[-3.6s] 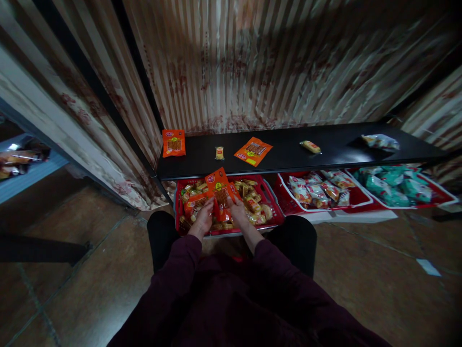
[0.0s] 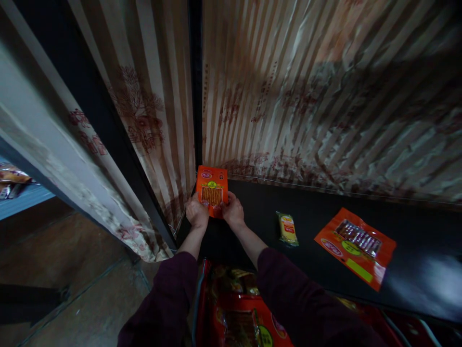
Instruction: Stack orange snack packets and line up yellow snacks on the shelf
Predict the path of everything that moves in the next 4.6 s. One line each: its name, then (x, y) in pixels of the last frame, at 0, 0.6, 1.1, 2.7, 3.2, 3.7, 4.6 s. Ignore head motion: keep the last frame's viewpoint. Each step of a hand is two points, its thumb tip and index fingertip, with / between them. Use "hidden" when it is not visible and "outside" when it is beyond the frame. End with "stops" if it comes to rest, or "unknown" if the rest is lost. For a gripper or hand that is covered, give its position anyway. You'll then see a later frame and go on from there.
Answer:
orange snack packet: (212, 191) (212, 191) (212, 189) (215, 209) stops
orange snack packet: (247, 326) (247, 326) (247, 326) (244, 340) (252, 336) (262, 329) (288, 346)
left hand: (201, 203)/(198, 192) (213, 203)/(210, 190) (214, 205)/(209, 191) outside outside outside/(230, 328) outside

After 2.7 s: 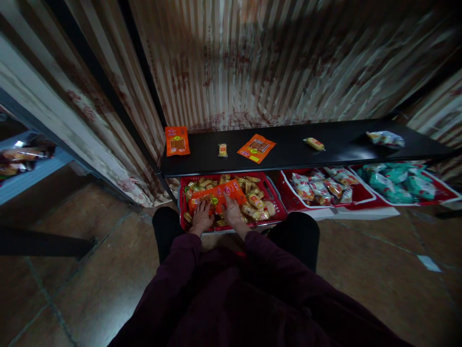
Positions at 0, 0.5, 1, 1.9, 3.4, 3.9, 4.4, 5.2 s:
orange snack packet: (206, 201) (210, 199) (216, 199) (226, 197) (223, 208) (221, 207) (219, 205) (211, 195)
left hand: (211, 216)/(209, 203) (208, 211)/(209, 205) (203, 214)/(200, 201) (210, 212)/(211, 204) (215, 193)/(212, 196) (207, 194)/(206, 197) (211, 199)/(208, 192) (206, 194)/(214, 194)
right hand: (224, 205)/(222, 195) (227, 196)/(225, 196) unknown

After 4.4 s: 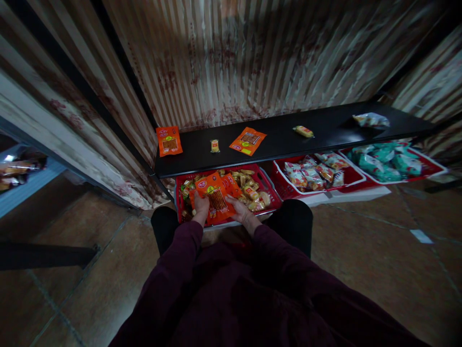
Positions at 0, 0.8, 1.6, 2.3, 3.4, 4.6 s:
orange snack packet: (215, 200) (205, 191) (206, 197) (205, 197) (202, 192) (217, 184)
left hand: (207, 195)/(203, 189) (201, 190)/(209, 190) (198, 194)/(205, 192) (196, 196)/(204, 192) (196, 190)/(206, 188) (212, 197)/(208, 191)
right hand: (223, 198)/(222, 197) (209, 197)/(206, 193) (216, 195)/(216, 190) (217, 196)/(214, 191) (206, 196)/(205, 190) (224, 184)/(221, 185)

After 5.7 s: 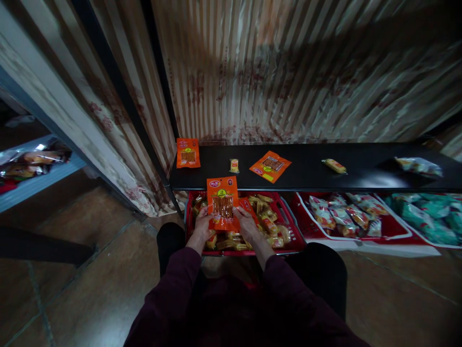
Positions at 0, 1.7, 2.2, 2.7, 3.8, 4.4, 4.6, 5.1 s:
orange snack packet: (223, 203) (194, 165) (191, 156) (189, 156) stops
left hand: (215, 215)/(211, 208) (187, 171)/(185, 168) (185, 163)/(181, 158) (181, 163)/(180, 158) (189, 163)/(185, 157) (189, 163)/(186, 157) (191, 164)/(188, 158) (207, 194)/(213, 188)

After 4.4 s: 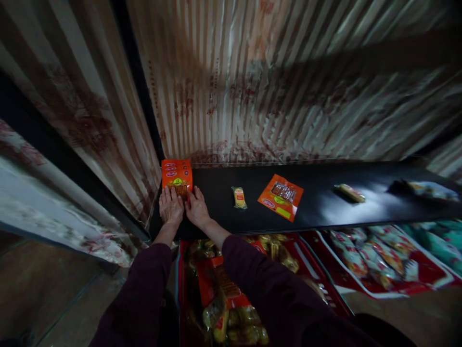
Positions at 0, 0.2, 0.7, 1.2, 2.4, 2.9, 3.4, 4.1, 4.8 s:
orange snack packet: (222, 280) (222, 280) (222, 280) (234, 278) (243, 283) (254, 289) (254, 293) (256, 302) (256, 292)
left hand: (179, 197)/(174, 187) (181, 200)/(178, 190) (209, 252)/(216, 240) (226, 289)/(208, 265) (224, 283)/(217, 273) (241, 317)/(234, 302) (232, 311)/(226, 292) (242, 325)/(239, 313) unknown
right hand: (188, 203)/(187, 191) (196, 217)/(192, 203) (227, 266)/(218, 251) (257, 309)/(251, 287) (269, 285)/(275, 288) (261, 294)/(262, 286) (262, 299)/(256, 286) (274, 299)/(263, 295) (274, 302)/(264, 297)

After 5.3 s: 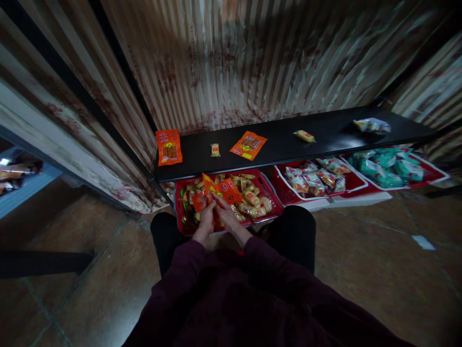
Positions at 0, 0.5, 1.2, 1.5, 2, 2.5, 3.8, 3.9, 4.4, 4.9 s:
orange snack packet: (212, 196) (207, 203) (207, 202) (208, 200) (208, 195) (225, 195) (217, 199) (217, 198) (208, 194) (197, 185)
left hand: (215, 201)/(212, 197) (200, 203)/(207, 201) stops
right hand: (213, 204)/(213, 196) (216, 207)/(216, 200) (222, 207)/(215, 199) (223, 209)/(214, 199) (210, 205)/(210, 196) (226, 200)/(223, 195) (225, 201)/(226, 199) (224, 201)/(225, 199) (217, 196)/(217, 195) (205, 187)/(204, 187)

